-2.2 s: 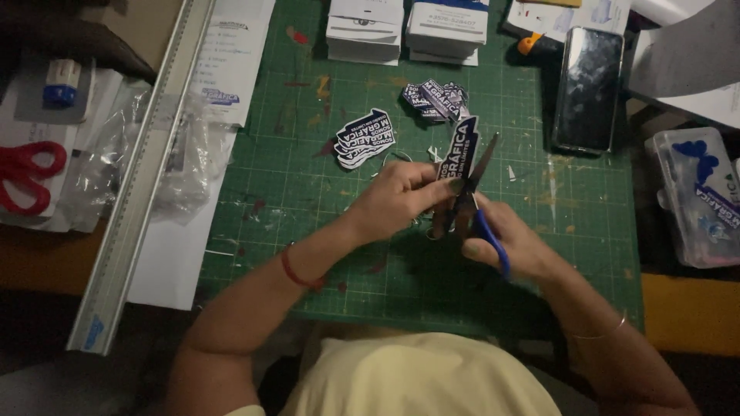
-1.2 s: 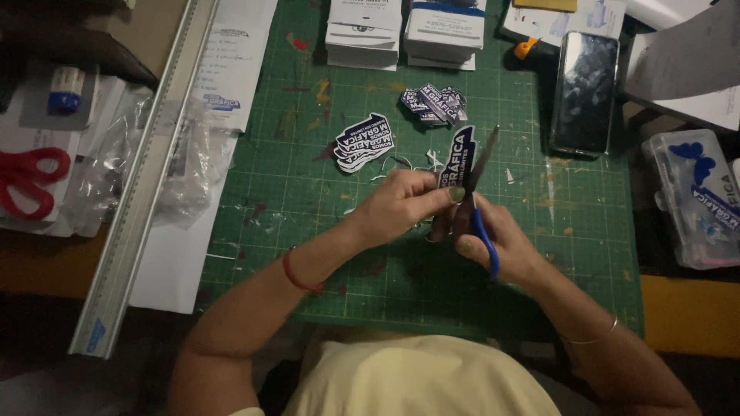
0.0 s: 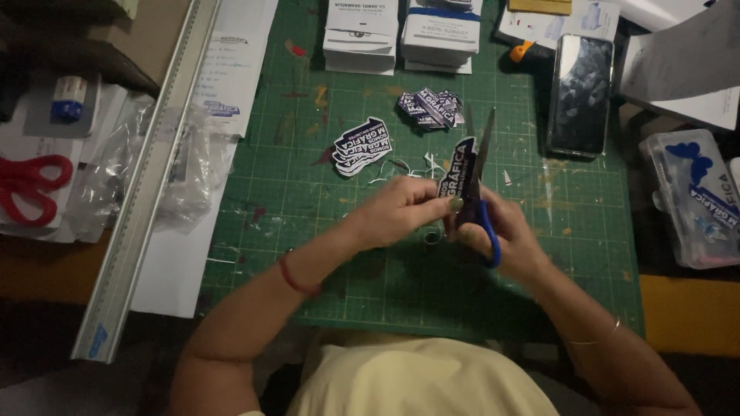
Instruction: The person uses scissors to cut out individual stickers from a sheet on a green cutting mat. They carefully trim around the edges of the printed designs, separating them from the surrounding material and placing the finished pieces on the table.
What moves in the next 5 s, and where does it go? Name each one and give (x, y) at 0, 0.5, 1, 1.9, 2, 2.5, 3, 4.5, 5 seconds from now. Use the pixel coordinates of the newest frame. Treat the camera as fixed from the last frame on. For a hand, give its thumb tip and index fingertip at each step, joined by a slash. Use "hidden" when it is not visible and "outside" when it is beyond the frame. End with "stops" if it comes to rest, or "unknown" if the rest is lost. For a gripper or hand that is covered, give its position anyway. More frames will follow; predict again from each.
blue-handled scissors: (475, 191) (462, 196) (461, 198) (462, 202) (462, 202) (456, 210) (454, 211) (466, 196) (477, 187)
navy M Gráfica sticker: (458, 177) (444, 185) (441, 194) (438, 198) (438, 199) (421, 203) (424, 199) (448, 205) (448, 204)
left hand: (451, 211)/(443, 226) (440, 175)/(449, 171) (441, 176)/(443, 178) (442, 181)/(444, 185) (438, 180)/(444, 187) (427, 189)/(438, 186) (432, 181)/(435, 187) (447, 188)/(456, 188) (444, 182)/(449, 195)
right hand: (445, 233)/(446, 221) (438, 239)/(441, 217) (434, 247)/(440, 227) (444, 250)/(444, 231) (442, 250)/(441, 229) (446, 262)/(446, 242) (444, 256)/(444, 235) (444, 247)/(436, 227) (461, 229)/(455, 217)

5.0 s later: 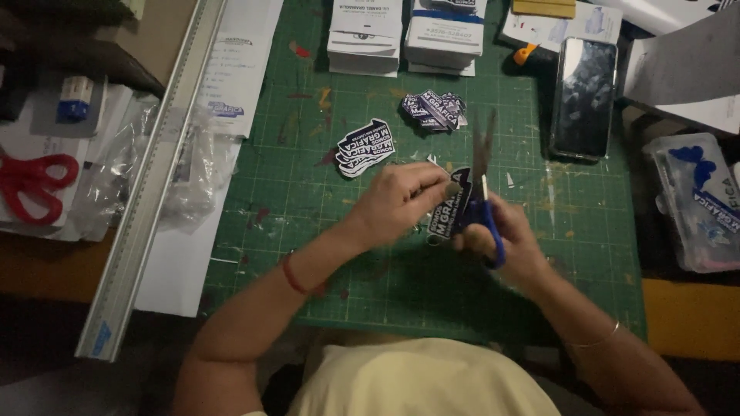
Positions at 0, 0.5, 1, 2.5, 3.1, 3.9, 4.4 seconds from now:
blue-handled scissors: (480, 188) (513, 173) (500, 181) (464, 207) stops
navy M Gráfica sticker: (451, 205) (467, 211) (449, 188) (428, 178) (425, 176) stops
left hand: (448, 183)/(452, 196) (444, 201)/(459, 207) (461, 194)/(455, 203) (457, 177)/(447, 202) (447, 182)/(445, 195) (445, 189)/(435, 201) (435, 194)/(431, 199)
right hand: (464, 230)/(458, 218) (487, 194)/(490, 187) (466, 209)/(469, 202) (436, 258)/(440, 234) (438, 257)/(442, 238) (442, 258)/(442, 234) (452, 259)/(452, 239)

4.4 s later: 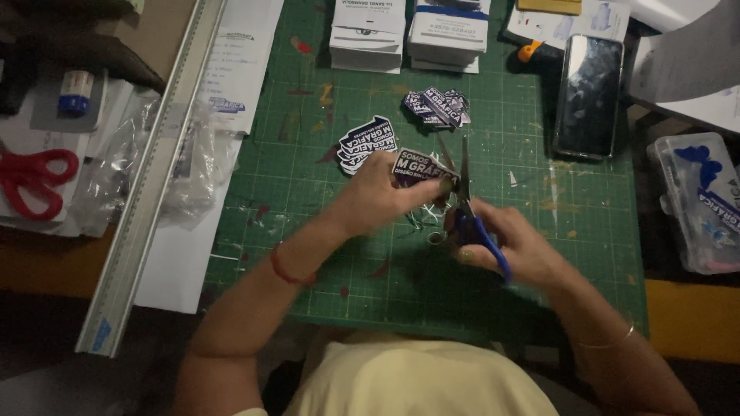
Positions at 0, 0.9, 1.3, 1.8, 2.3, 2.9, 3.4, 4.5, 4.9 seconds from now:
blue-handled scissors: (466, 203) (479, 192) (503, 175) (457, 201) (458, 200) (459, 199) (458, 202) (469, 201) (469, 199)
navy M Gráfica sticker: (423, 171) (438, 192) (472, 175) (448, 144) (455, 151) (453, 147) (467, 148) (456, 155) (455, 153)
left hand: (437, 191)/(432, 196) (447, 215)/(440, 218) (463, 199)/(467, 197) (444, 167)/(438, 169) (447, 173)/(441, 176) (443, 170)/(442, 170) (442, 168)/(443, 175) (457, 180)/(447, 199) (457, 183)/(449, 197)
right hand: (453, 257)/(453, 237) (457, 233)/(456, 219) (467, 206)/(473, 208) (434, 253)/(436, 225) (434, 246)/(440, 227) (441, 250)/(445, 232) (441, 255)/(442, 234) (452, 250)/(452, 240) (447, 252)/(451, 242)

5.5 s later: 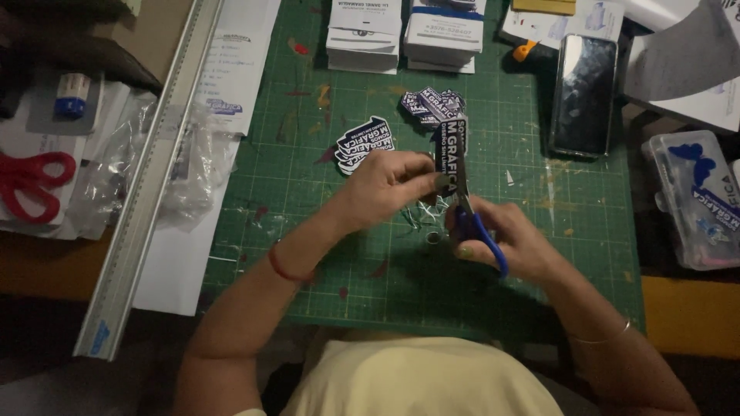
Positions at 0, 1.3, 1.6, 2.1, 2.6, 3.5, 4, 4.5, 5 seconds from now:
navy M Gráfica sticker: (451, 155) (456, 163) (453, 179) (456, 182) (453, 183) (454, 188) stops
left hand: (443, 183)/(441, 192) (449, 184)/(442, 190) (450, 180)/(448, 188) (450, 177)/(448, 196) (446, 178)/(442, 198) (446, 180)/(436, 199) (448, 182)/(440, 202) (455, 181)/(451, 207) (452, 186)/(448, 207)

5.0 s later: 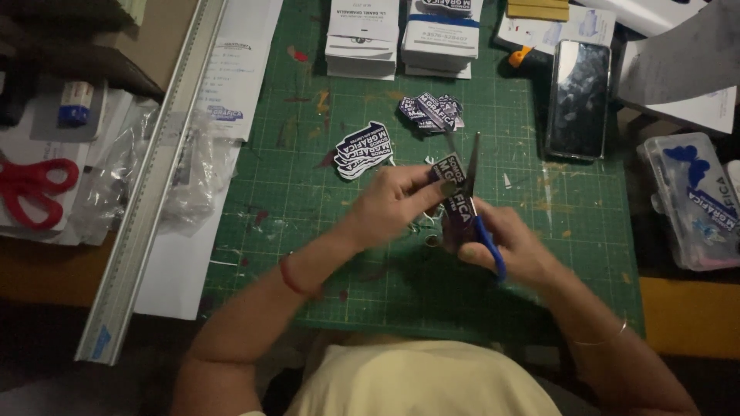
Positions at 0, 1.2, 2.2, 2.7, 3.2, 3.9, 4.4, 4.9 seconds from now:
navy M Gráfica sticker: (456, 191) (450, 202) (452, 213) (452, 200) (438, 195) (428, 195) (426, 180) (428, 180)
left hand: (449, 189)/(446, 209) (439, 198)/(432, 216) (446, 208)/(443, 223) (440, 194)/(449, 195) (440, 185)/(452, 189) (434, 187)/(443, 191) stops
right hand: (454, 256)/(451, 241) (453, 258)/(448, 239) (451, 262)/(450, 240) (449, 245)/(448, 228) (444, 247)/(443, 225) (449, 247)/(449, 231) (444, 255)/(443, 236) (442, 255)/(438, 231)

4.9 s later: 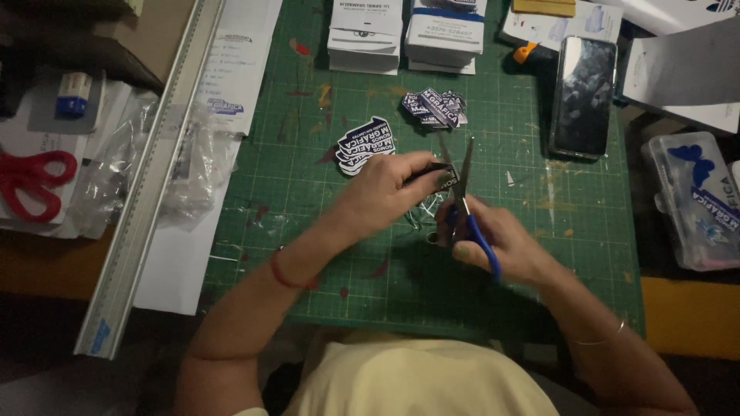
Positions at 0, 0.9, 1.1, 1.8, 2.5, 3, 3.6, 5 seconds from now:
blue-handled scissors: (460, 200) (460, 205) (460, 204) (460, 204) (464, 203) (461, 204) (459, 202) (499, 189)
left hand: (441, 181)/(443, 186) (445, 184)/(442, 190) (444, 183)/(441, 190) (444, 183)/(442, 191) (445, 188)/(450, 191) (447, 192)/(449, 196) (443, 196)/(448, 201) (451, 89)/(460, 65)
right hand: (445, 253)/(440, 228) (452, 255)/(447, 232) (450, 255)/(446, 231) (446, 258)/(447, 235) (452, 259)/(449, 238) (449, 254)/(446, 234) (449, 257)/(448, 237) (491, 226)/(468, 211)

